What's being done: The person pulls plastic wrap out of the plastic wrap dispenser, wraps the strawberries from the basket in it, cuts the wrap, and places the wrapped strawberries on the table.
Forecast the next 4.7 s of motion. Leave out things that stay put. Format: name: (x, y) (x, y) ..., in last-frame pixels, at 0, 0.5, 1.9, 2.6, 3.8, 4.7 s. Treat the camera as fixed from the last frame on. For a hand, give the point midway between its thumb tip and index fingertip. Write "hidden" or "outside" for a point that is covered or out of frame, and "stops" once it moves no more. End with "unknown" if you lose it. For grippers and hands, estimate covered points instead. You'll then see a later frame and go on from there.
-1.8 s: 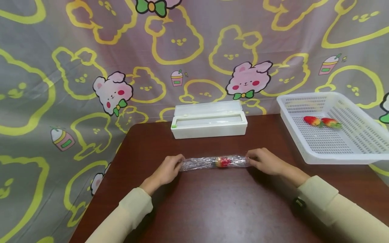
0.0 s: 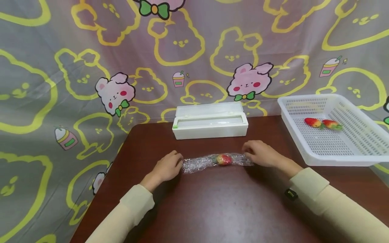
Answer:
strawberry in plastic wrap: (222, 160) (216, 158) (214, 155) (214, 154) (215, 159) (216, 158)
left hand: (183, 161) (205, 159) (215, 154) (217, 148) (216, 158) (216, 158)
right hand: (243, 154) (220, 160) (217, 158) (213, 157) (225, 159) (220, 156)

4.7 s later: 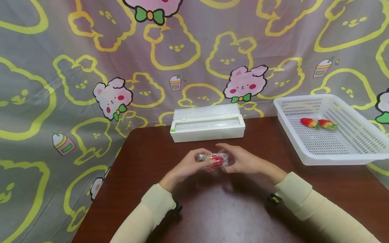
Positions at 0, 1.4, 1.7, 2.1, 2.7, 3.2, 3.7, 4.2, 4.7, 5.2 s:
strawberry in plastic wrap: (214, 160) (213, 164) (213, 165) (213, 166) (214, 167) (214, 166) (239, 148) (258, 145) (262, 147) (265, 144)
left hand: (214, 160) (215, 164) (216, 165) (217, 166) (217, 167) (218, 166) (191, 141) (176, 136) (178, 136) (216, 132)
right hand: (218, 158) (218, 167) (216, 169) (217, 170) (217, 172) (217, 171) (242, 153) (263, 150) (269, 152) (273, 152)

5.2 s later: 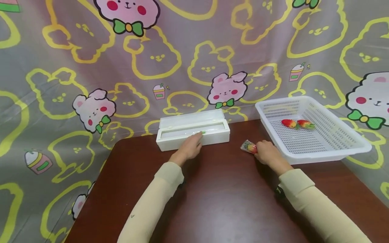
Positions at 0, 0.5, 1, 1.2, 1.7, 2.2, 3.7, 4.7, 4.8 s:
clear plastic wrap sheet: hidden hidden hidden hidden (193, 131) (193, 129) (189, 124) (188, 148) (189, 156)
left hand: (202, 138) (219, 135) (173, 138) (170, 140) (169, 137) (167, 134) (151, 127) (136, 166) (139, 175)
right hand: (257, 154) (251, 149) (218, 129) (215, 127) (218, 125) (219, 124) (224, 116) (240, 157) (242, 168)

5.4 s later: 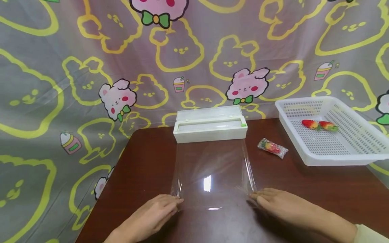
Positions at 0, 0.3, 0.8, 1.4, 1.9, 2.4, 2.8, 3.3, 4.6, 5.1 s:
red strawberry: (311, 124) (311, 124) (311, 124) (311, 124) (311, 124) (311, 124) (311, 124) (311, 124) (311, 124) (310, 114)
clear plastic wrap sheet: (212, 173) (214, 174) (213, 175) (214, 176) (213, 177) (215, 169) (216, 169) (217, 170) stops
left hand: (179, 211) (178, 216) (178, 223) (179, 221) (207, 158) (199, 153) (193, 154) (201, 161) (205, 160) (204, 161)
right hand: (255, 203) (256, 210) (258, 219) (258, 220) (213, 156) (227, 151) (238, 149) (240, 159) unknown

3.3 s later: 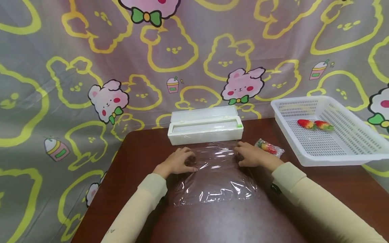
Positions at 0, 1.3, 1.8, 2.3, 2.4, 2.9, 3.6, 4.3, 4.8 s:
red strawberry: (306, 124) (306, 124) (305, 113) (305, 104) (299, 98) (241, 139) (211, 170) (212, 172) (214, 175)
left hand: (196, 163) (200, 163) (200, 163) (200, 163) (200, 162) (214, 152) (210, 175) (210, 175) (181, 205)

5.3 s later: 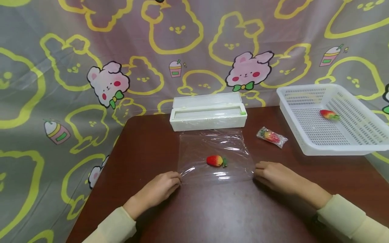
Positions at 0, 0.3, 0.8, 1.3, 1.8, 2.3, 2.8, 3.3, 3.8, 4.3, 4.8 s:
clear plastic wrap sheet: (215, 157) (215, 156) (214, 151) stops
left hand: (180, 185) (179, 181) (179, 166) (179, 156) (181, 161) (182, 151) (210, 157) (190, 158) (188, 164) (196, 169) (188, 172)
right hand: (255, 179) (255, 176) (252, 161) (249, 152) (248, 156) (249, 146) (228, 156) (242, 156) (244, 161) (241, 160) (249, 164)

